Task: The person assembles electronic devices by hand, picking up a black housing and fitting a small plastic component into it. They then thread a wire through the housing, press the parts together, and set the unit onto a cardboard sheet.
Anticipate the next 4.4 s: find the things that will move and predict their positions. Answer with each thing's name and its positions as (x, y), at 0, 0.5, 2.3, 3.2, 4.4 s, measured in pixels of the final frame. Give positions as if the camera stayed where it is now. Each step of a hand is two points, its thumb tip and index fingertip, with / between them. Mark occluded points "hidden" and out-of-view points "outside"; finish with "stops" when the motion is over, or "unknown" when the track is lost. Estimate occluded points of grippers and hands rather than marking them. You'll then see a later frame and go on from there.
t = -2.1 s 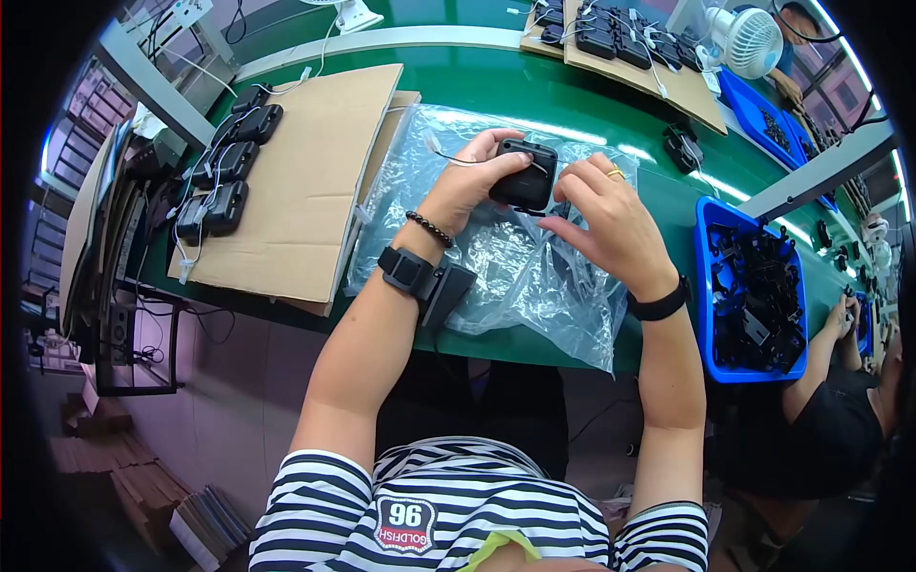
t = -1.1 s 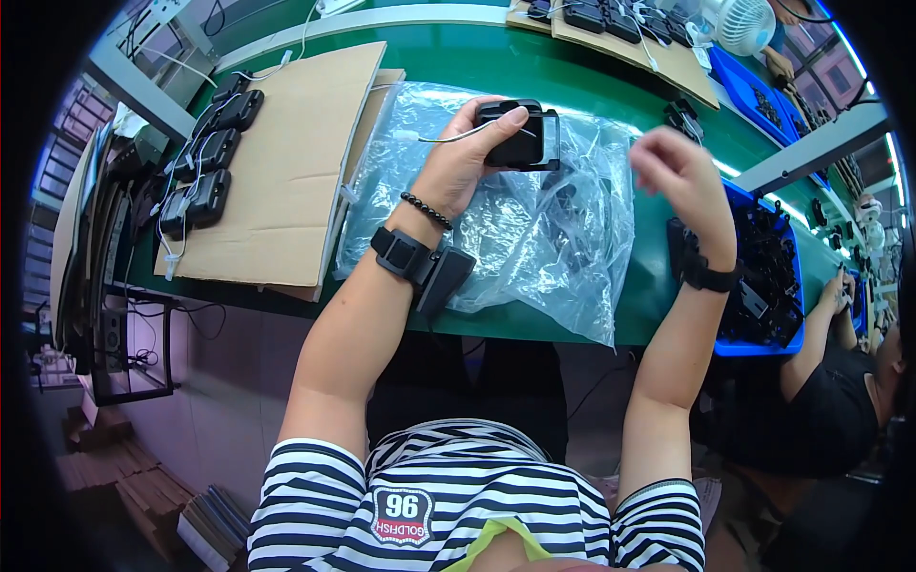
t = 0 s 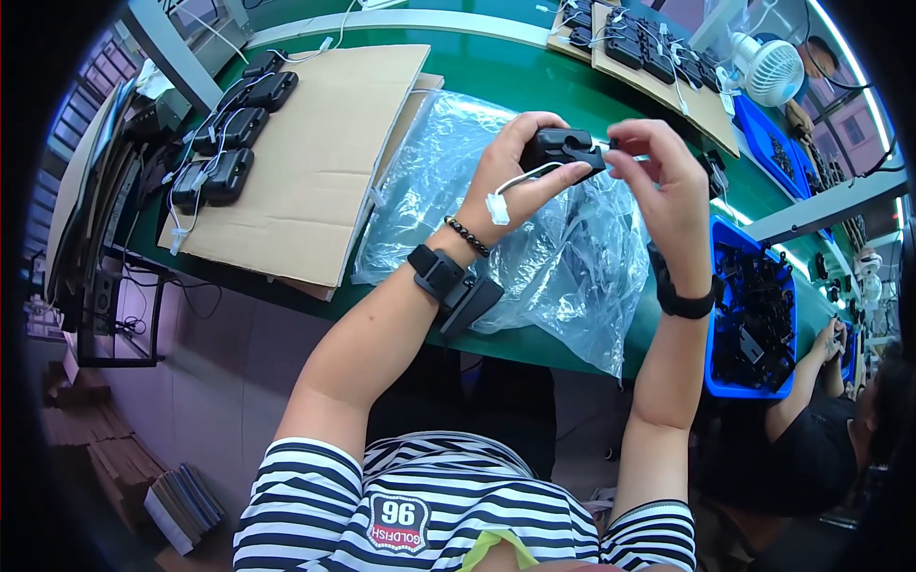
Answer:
left hand: (587, 175)/(563, 129) (584, 178)/(568, 129) (583, 183)/(574, 138) (584, 183)/(570, 140) (576, 196)/(565, 150)
right hand: (620, 149)/(611, 127) (595, 161)/(589, 145) (576, 158)/(598, 159) (579, 158)/(588, 151) (578, 172)/(592, 164)

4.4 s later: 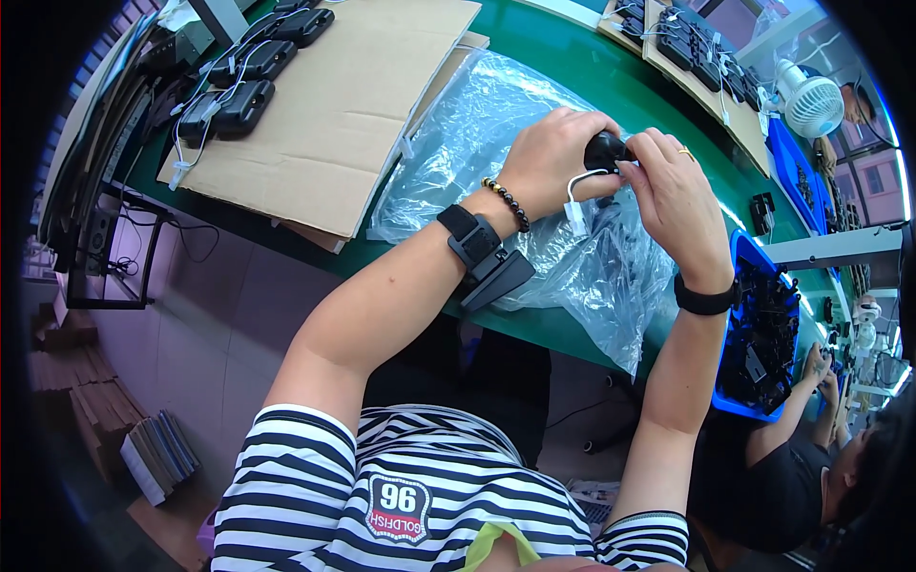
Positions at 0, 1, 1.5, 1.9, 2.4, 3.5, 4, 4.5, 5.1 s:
black housing with white wire and bracket: (605, 152) (603, 152) (610, 151) (611, 150) (608, 157) (600, 149) (598, 146) (585, 125) (583, 116)
left hand: (615, 185)/(612, 137) (622, 114)/(612, 122) (635, 145)/(621, 125) (637, 180)/(623, 135) (635, 199)/(622, 150) (619, 185)/(608, 137) (622, 183)/(602, 135) (613, 144)/(589, 108) (599, 125)/(581, 92)
right hand: (626, 161)/(640, 157) (644, 157)/(635, 129) (648, 167)/(637, 125) (650, 160)/(646, 127) (642, 170)/(636, 152) (620, 152)/(629, 140) (624, 154)/(632, 145) (605, 153)/(604, 108) (614, 144)/(610, 103)

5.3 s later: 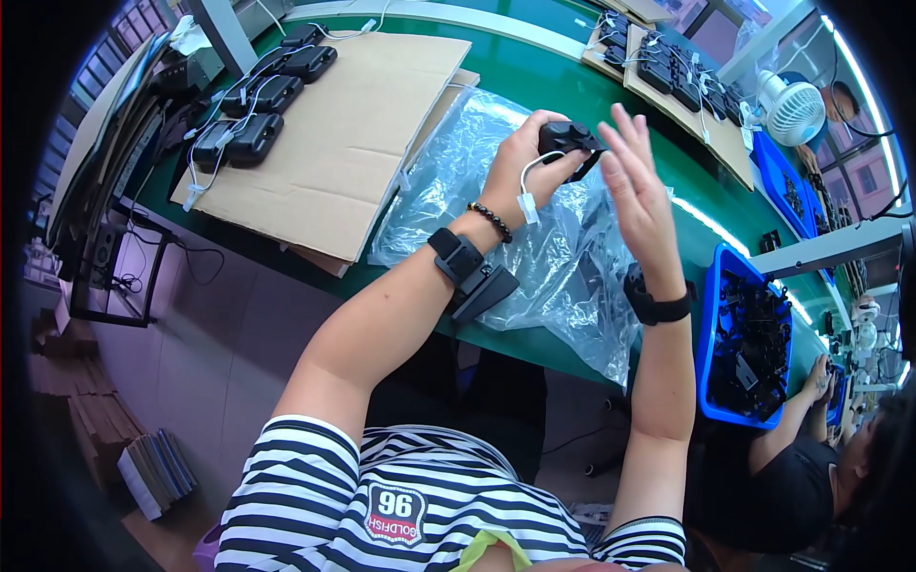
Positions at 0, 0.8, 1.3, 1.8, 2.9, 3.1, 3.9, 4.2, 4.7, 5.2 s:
black housing with white wire and bracket: (567, 146) (567, 151) (566, 150) (568, 150) (582, 165) (589, 179) (592, 177) (626, 155) (607, 138) (575, 131)
left hand: (582, 156)/(565, 126) (587, 162)/(568, 133) (586, 162)/(567, 133) (586, 166)/(566, 136) (597, 180)/(579, 150) (606, 201)/(596, 164) (605, 204)/(599, 150) (612, 193)/(603, 121) (588, 129)/(602, 122) (558, 116)/(574, 121)
right hand: (598, 167)/(590, 133) (614, 164)/(592, 133) (613, 167)/(587, 143) (621, 165)/(592, 147) (622, 159)/(605, 143) (612, 176)/(599, 156) (595, 172)/(598, 154) (641, 164)/(643, 138) (642, 158)/(644, 129) (648, 259)/(650, 246)

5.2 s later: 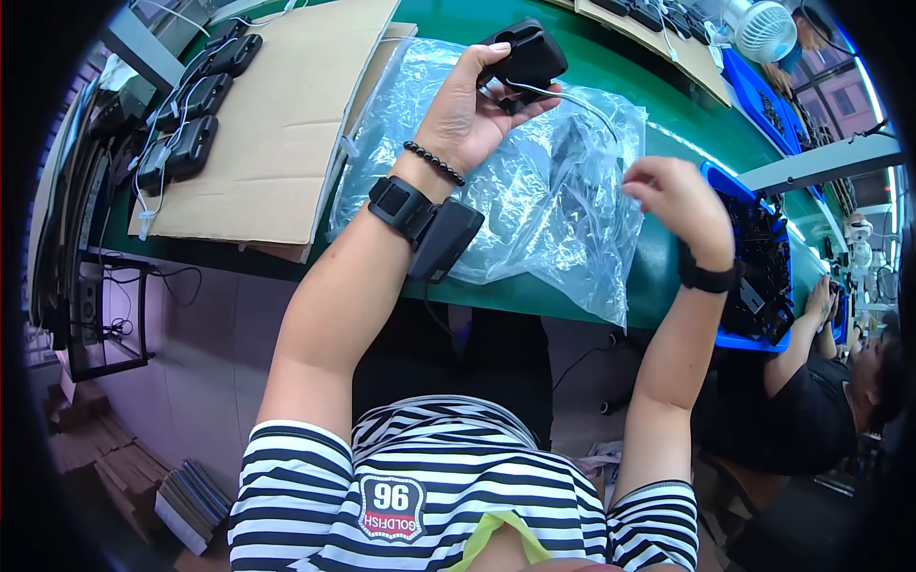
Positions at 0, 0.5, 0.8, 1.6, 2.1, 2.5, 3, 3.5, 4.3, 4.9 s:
black housing with white wire and bracket: (527, 59) (542, 73) (547, 81) (548, 97) (546, 97) (550, 95) (549, 93) (547, 90) (535, 78) (540, 75)
left hand: (504, 45)/(525, 49) (531, 63)/(542, 62) (547, 79)/(550, 73) (562, 113)/(553, 82) (562, 118)/(553, 81) (558, 114)/(543, 81) (560, 107)/(548, 82) (557, 102)/(552, 82) (554, 81)/(546, 70) (545, 77)/(551, 70)
right hand: (631, 185)/(630, 172) (614, 192)/(600, 176) (645, 127)/(629, 116) (593, 106)/(585, 84) (574, 104)/(583, 93) (579, 96)/(595, 91) (580, 91)/(595, 86) (578, 97)/(586, 81) (584, 97)/(565, 68) (591, 90)/(575, 63)

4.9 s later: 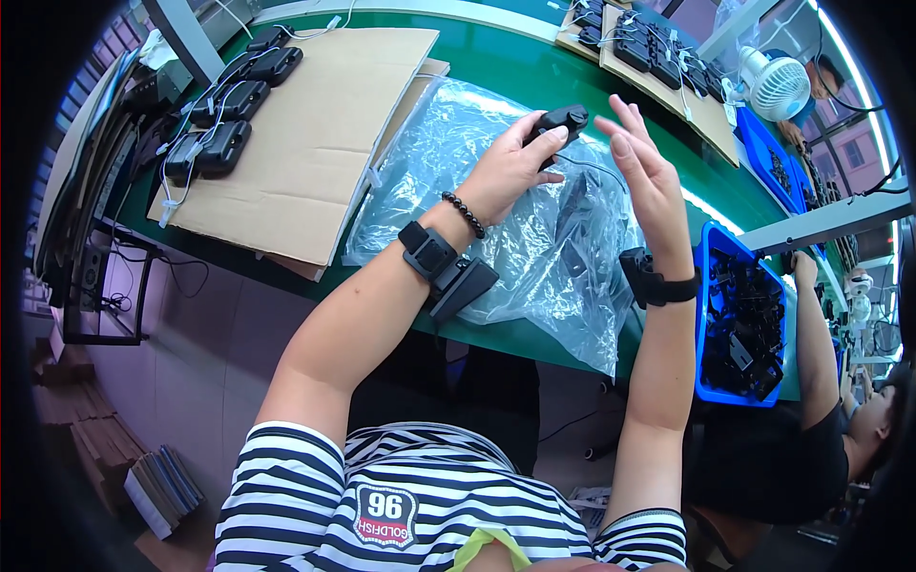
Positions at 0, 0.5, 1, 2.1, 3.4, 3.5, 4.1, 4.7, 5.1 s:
left hand: (561, 132)/(567, 125) (557, 130)/(563, 122) (555, 127)/(559, 119) (556, 131)/(564, 123) (554, 132)/(563, 126) (555, 132)/(563, 126) (557, 127)/(555, 118) (558, 134)/(550, 119) (559, 144)/(546, 120)
right hand: (602, 149)/(591, 120) (595, 155)/(585, 120) (592, 153)/(584, 117) (599, 155)/(583, 121) (596, 154)/(576, 133) (597, 152)/(578, 131) (578, 165)/(568, 128) (571, 153)/(580, 116) (569, 157)/(573, 124)

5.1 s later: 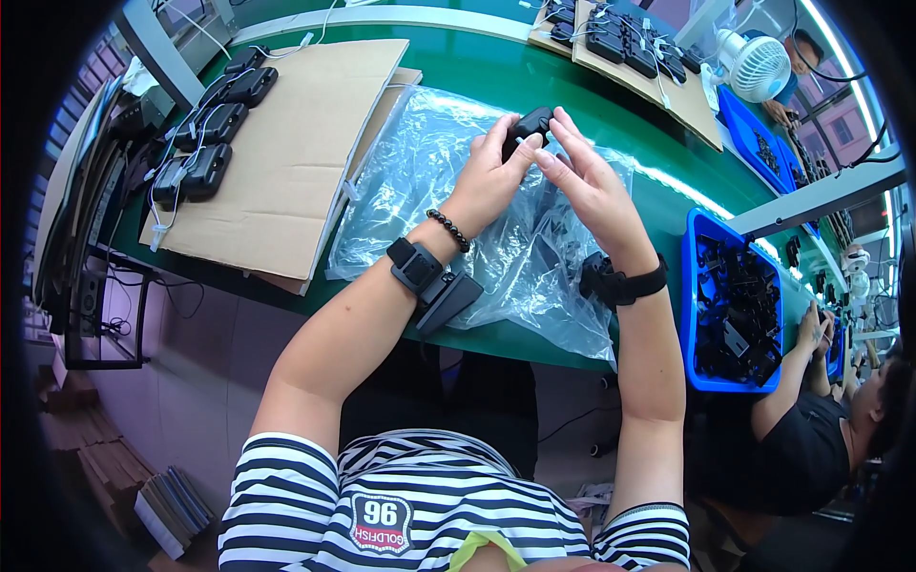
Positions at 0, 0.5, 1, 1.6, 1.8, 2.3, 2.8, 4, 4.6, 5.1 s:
black housing with white wire and bracket: (528, 130) (543, 132) (540, 156) (616, 112) (655, 131) (649, 135) (644, 138) (644, 138) (644, 138) hidden
black housing with white wire: (206, 170) (206, 170) (206, 170) (206, 170) (206, 170) (206, 170) (256, 158) (539, 169) (540, 173) (530, 162)
left hand: (534, 143)/(521, 120) (536, 133)/(539, 125) (527, 143)/(544, 142) (524, 124)/(535, 142) (590, 159)/(590, 162) (568, 177)/(570, 164) (587, 179)/(580, 176) (526, 130)/(548, 141) (527, 137)/(544, 152) (523, 132)/(537, 140)
right hand: (542, 155)/(547, 122) (568, 142)/(568, 114) (553, 151)/(552, 128) (624, 102)/(618, 102) (669, 120)/(676, 113) (223, 144)/(232, 122) (260, 173)/(273, 118) (528, 199)/(574, 151) (699, 255)/(702, 266) (658, 173)/(667, 147)

